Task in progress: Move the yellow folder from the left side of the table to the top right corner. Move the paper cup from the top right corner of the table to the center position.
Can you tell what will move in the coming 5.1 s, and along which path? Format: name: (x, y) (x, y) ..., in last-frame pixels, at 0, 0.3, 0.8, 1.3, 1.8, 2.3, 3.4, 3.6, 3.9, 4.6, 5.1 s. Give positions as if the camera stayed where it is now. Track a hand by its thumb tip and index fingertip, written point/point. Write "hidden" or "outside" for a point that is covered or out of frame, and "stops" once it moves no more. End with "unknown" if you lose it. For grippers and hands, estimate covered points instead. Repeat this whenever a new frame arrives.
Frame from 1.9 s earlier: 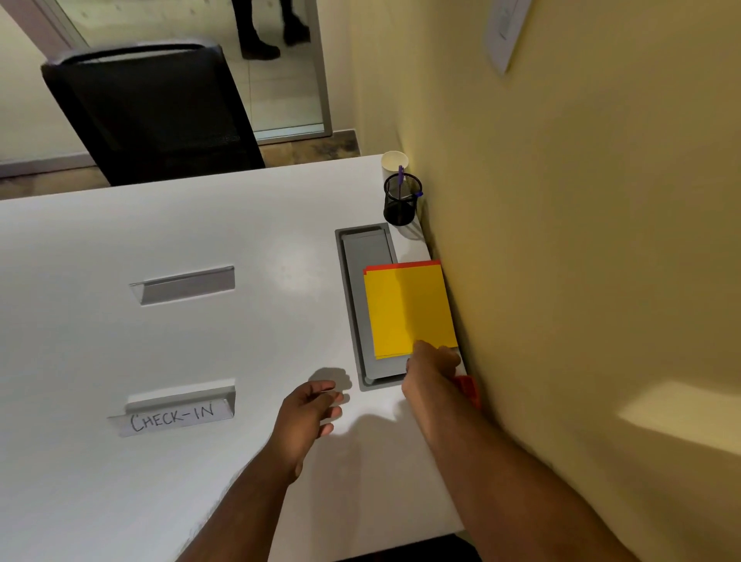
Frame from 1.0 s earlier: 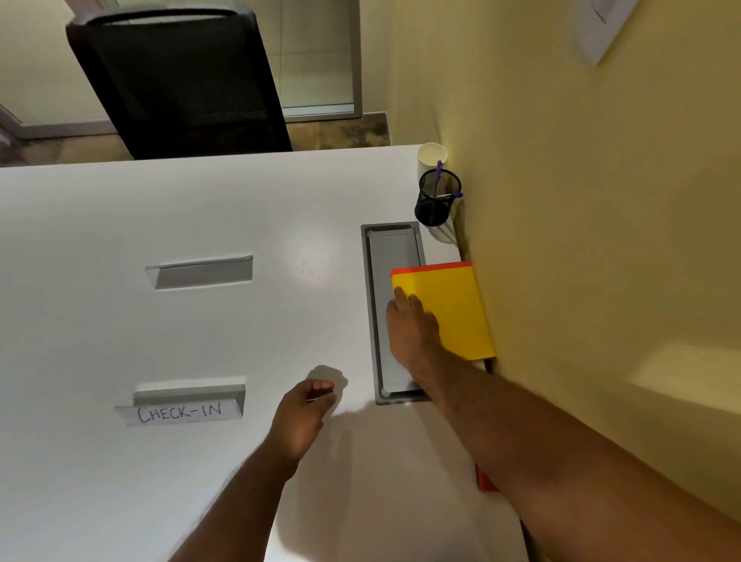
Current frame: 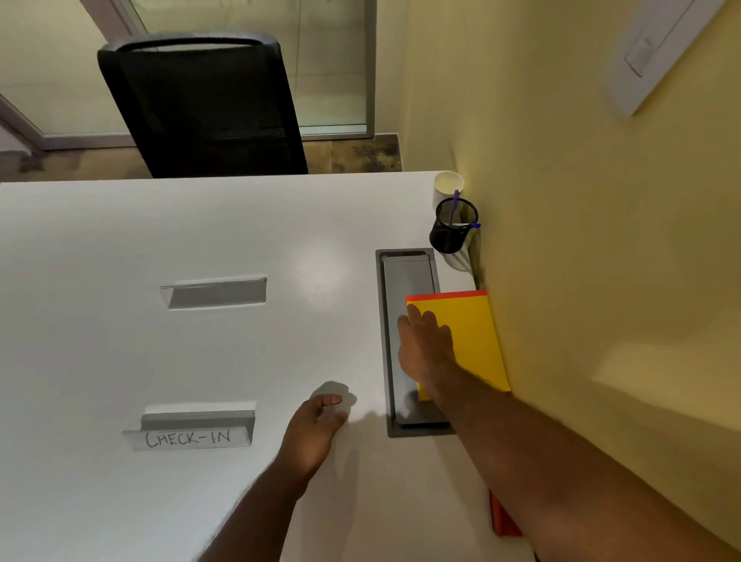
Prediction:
white paper cup: (448, 184) (448, 184) (448, 184) (444, 177) (411, 159) (252, 323) outside outside (64, 519) (52, 467) (47, 469)
white paper cup: (446, 193) (446, 193) (446, 193) (426, 183) (407, 172) (247, 340) outside outside outside outside outside
left hand: (339, 409)/(342, 400) (332, 399)/(333, 385) (344, 306)/(344, 298) (336, 270)/(337, 262) (319, 289)/(321, 281) (276, 356)/(233, 322) outside outside outside outside outside
right hand: (407, 349)/(403, 324) (400, 340)/(399, 318) (407, 236)/(413, 218) (418, 209)/(435, 199) (406, 187)/(400, 179) (274, 325)/(265, 322) outside outside outside/(67, 549) (41, 520)/(42, 484) outside

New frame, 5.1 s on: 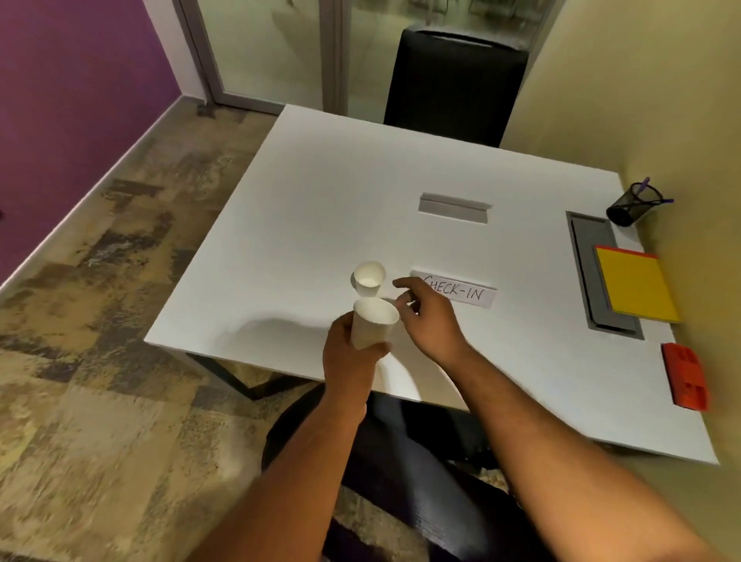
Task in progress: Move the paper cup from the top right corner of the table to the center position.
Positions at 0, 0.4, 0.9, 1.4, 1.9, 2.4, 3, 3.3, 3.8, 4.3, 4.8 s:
white paper cup: (373, 323) (430, 355) (376, 373) (163, 316) (29, 216) (106, 115) (203, 63) (224, 27) (286, 5) outside outside
left hand: (389, 345)/(369, 318) (429, 379)/(429, 337) (366, 401)/(346, 344) (186, 343)/(168, 301) (16, 236)/(3, 199) (49, 119)/(60, 109) (193, 74)/(201, 65) (220, 35)/(231, 27) (274, 15)/(280, 12) outside outside
right hand: (406, 305)/(396, 286) (410, 359)/(439, 320) (351, 386)/(404, 325) (123, 324)/(193, 264) (13, 215)/(74, 185) (96, 110)/(140, 109) (195, 56)/(232, 64) (220, 24)/(245, 31) (281, 11)/(292, 11) outside outside

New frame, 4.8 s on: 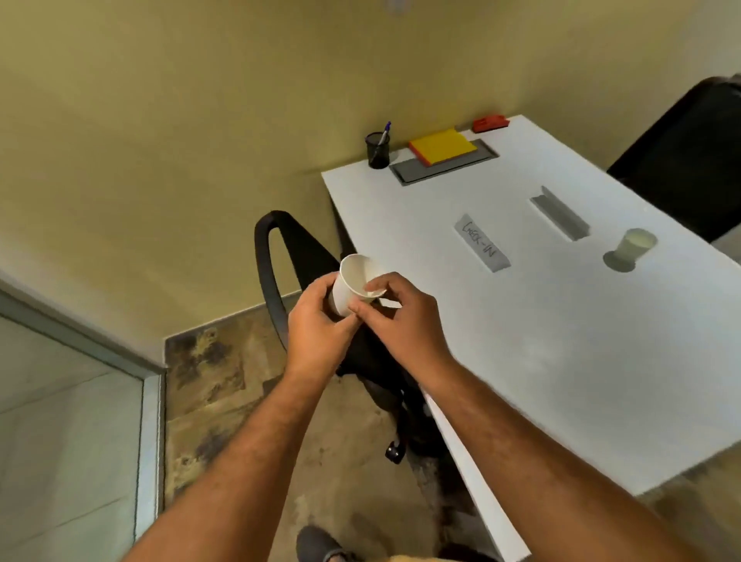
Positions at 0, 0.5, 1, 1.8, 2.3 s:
white paper cup: (355, 285) (402, 242) (443, 201) (433, 192) (431, 193)
left hand: (366, 306)/(346, 276) (413, 266)/(400, 240) (397, 248)/(396, 235) (397, 257)/(398, 246) (402, 249)/(403, 239)
right hand: (353, 304)/(368, 288) (426, 252)/(424, 245) (446, 226)/(448, 215) (441, 208)/(440, 200) (441, 228)/(443, 215)

